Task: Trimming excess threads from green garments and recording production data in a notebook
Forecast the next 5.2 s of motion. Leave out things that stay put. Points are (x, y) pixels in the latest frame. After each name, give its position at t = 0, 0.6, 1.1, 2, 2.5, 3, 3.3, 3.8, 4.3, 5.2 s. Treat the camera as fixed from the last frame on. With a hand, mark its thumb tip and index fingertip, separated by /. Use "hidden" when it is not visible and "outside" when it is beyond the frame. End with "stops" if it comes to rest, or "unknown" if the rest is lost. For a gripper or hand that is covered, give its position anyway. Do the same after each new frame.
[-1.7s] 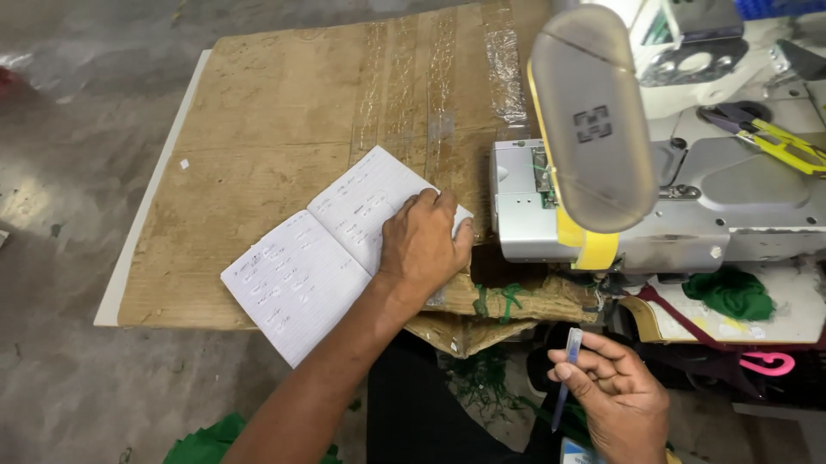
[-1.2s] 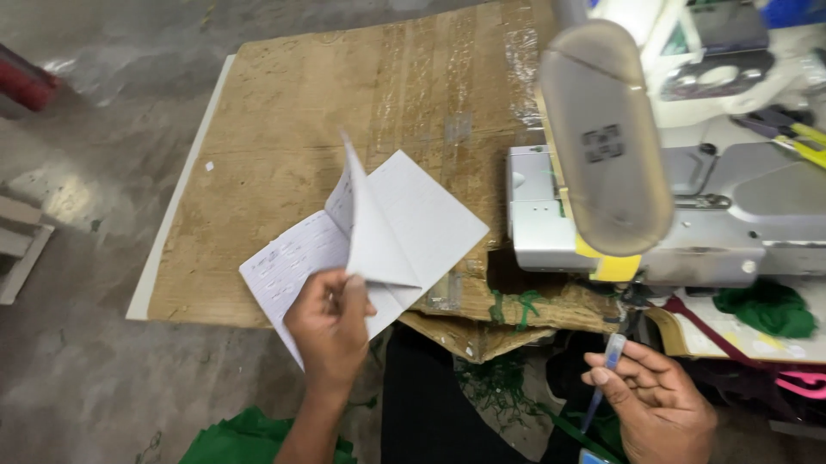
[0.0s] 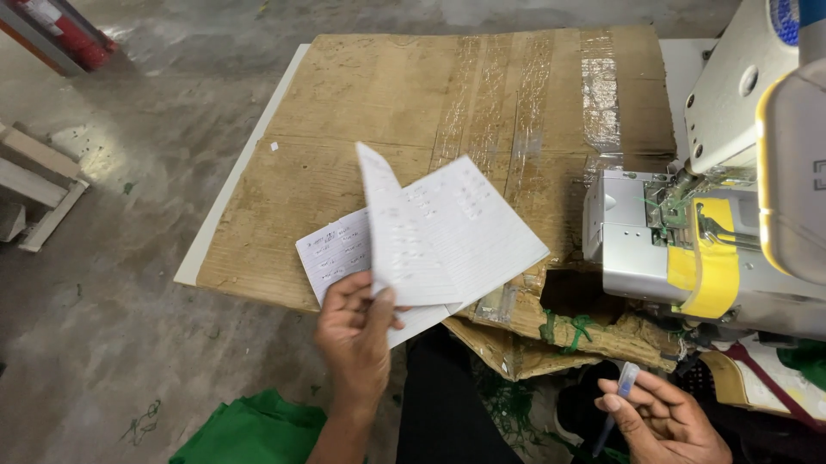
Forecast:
purple-covered lined notebook: (419, 251) (415, 255) (396, 230) (395, 229) (387, 229) (393, 227) stops
left hand: (391, 293)/(374, 281) (341, 333)/(289, 311) (459, 299)/(455, 254) (482, 273)/(479, 274) (279, 277)/(282, 282) (335, 238)/(306, 221) (407, 244)/(375, 215) (429, 235)/(417, 222) (302, 260)/(266, 253) (491, 228)/(481, 189)
right hand: (617, 407)/(627, 367) (612, 404)/(622, 365) (617, 396)/(637, 367) (607, 396)/(627, 372) (614, 400)/(629, 369) (611, 405)/(621, 370) (617, 407)/(628, 373) (602, 406)/(609, 368) (608, 411)/(609, 368) (595, 406)/(612, 364)

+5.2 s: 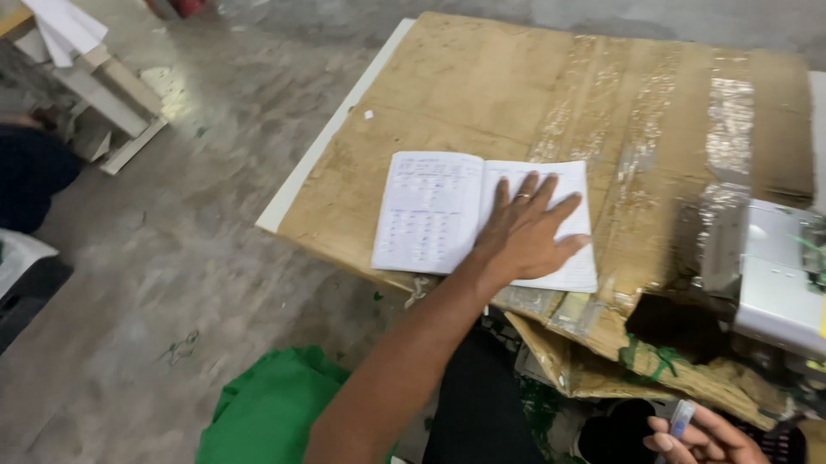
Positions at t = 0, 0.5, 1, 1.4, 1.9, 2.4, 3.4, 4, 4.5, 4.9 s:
purple-covered lined notebook: (480, 219) (486, 224) (485, 236) (534, 260) (535, 251) (546, 251) (557, 235) (560, 230) (513, 220) (517, 220)
blue ballpoint pen: (671, 441) (669, 440) (667, 440) (638, 454) (646, 429) (586, 352) (526, 310) (532, 308) (604, 273) (602, 272)
small white label sticker: hidden hidden hidden (641, 385) (611, 374) (535, 325) (490, 293) (496, 289) (572, 234) (559, 229)
left hand: (587, 237)/(579, 194) (578, 220)/(571, 174) (539, 199)/(506, 149) (582, 193)/(525, 152) (579, 187)/(581, 178) (575, 228)/(580, 182) (576, 223)/(575, 194) (578, 223)/(570, 193) (533, 229)/(517, 233) (546, 226)/(527, 231)

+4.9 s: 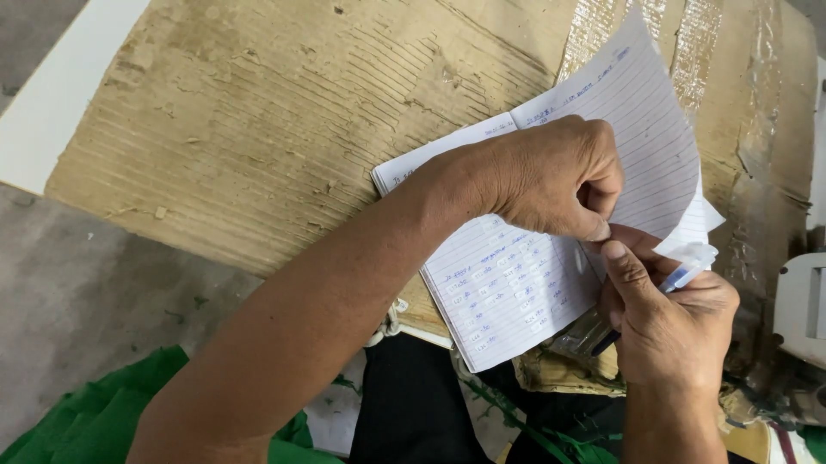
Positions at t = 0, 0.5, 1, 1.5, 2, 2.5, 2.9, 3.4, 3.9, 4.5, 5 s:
blue ballpoint pen: (654, 300) (656, 299) (656, 300) (653, 299) (647, 320) (576, 343) (571, 342) (567, 347) (569, 346) (558, 349) (564, 334)
small white label sticker: (607, 231) (606, 236) (607, 239) (603, 242) (575, 277) (500, 317) (497, 313) stops
left hand: (596, 228)/(570, 234) (588, 230)/(563, 229) (592, 232)/(564, 234) (584, 234)/(558, 233) (580, 211)/(589, 183) (581, 194)/(567, 148) (579, 196)/(581, 148) (578, 194)/(583, 143) (581, 192)/(586, 135) (575, 187)/(586, 138) (580, 194)/(594, 140)
right hand: (610, 241)/(609, 244) (608, 245)/(612, 238) (610, 247)/(614, 245) (607, 246)/(606, 252) (587, 288)/(592, 288) (514, 321)/(513, 322) (509, 313)/(508, 325) (508, 314)/(505, 318) (510, 313)/(507, 320) (502, 314)/(504, 320) (499, 306)/(518, 338)

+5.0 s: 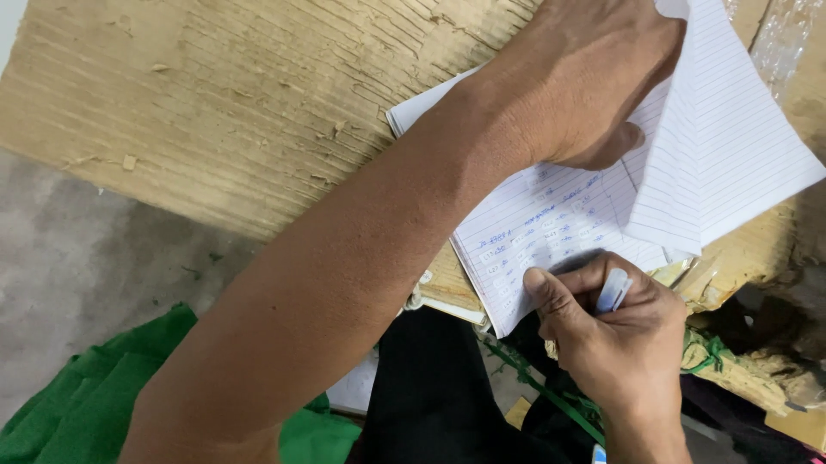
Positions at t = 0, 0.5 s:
blue ballpoint pen: (607, 303) (627, 308)
left hand: (637, 137)/(665, 64) (651, 121)/(629, 84)
right hand: (530, 269)/(551, 306) (550, 274)/(570, 326)

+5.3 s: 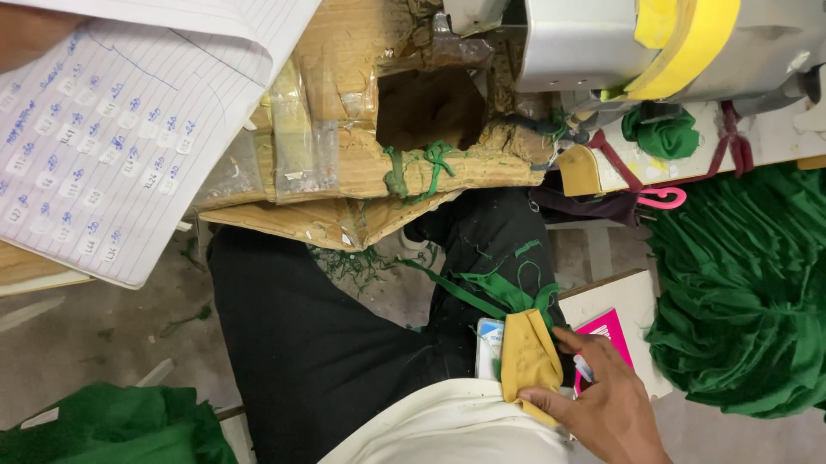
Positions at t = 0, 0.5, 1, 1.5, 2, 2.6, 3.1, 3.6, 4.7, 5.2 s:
purple-covered lined notebook: hidden hidden (154, 26) (191, 33) (200, 15) (220, 14) (221, 8) stops
blue ballpoint pen: (583, 370) (599, 387) (647, 364) (338, 226) (320, 90) (168, 186) (163, 191) (149, 202) stops
right hand: (523, 393)/(557, 328) (536, 406)/(561, 348) (639, 339)/(609, 311) (287, 229)/(273, 194) (242, 67)/(231, 57) (95, 189)/(133, 190) (98, 191)/(135, 194) (86, 192)/(131, 199) stops

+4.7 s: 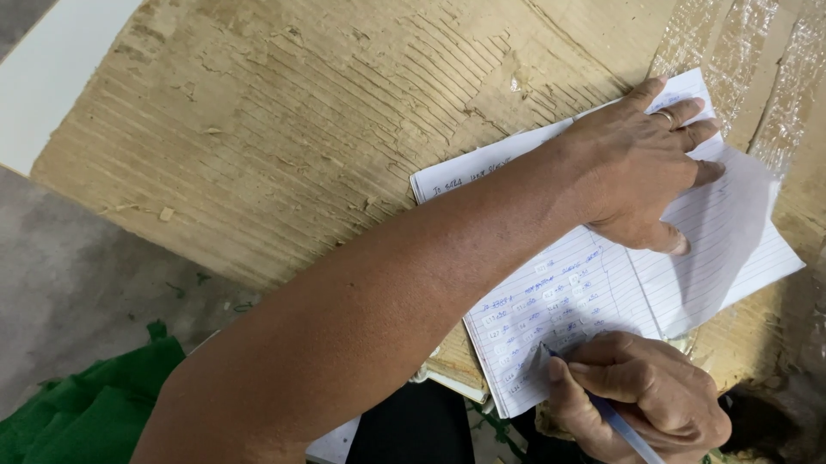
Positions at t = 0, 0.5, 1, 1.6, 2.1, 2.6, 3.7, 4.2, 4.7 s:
purple-covered lined notebook: (613, 238) (615, 237) (612, 236) (613, 236) (604, 235) (578, 219) (610, 182) (741, 195) (736, 193)
blue ballpoint pen: (616, 419) (614, 420) (627, 423) (647, 426) hidden hidden hidden hidden outside
left hand: (684, 248)/(720, 165) (685, 250)/(721, 165) (682, 249)/(719, 166) (680, 249)/(717, 164) (714, 235)/(706, 160) (611, 171)/(637, 126) (801, 136)/(642, 67) outside (724, 306)/(757, 242)
right hand: (543, 356)/(572, 383) (546, 359)/(574, 386) (553, 359)/(586, 389) (564, 368)/(595, 390) outside outside unknown

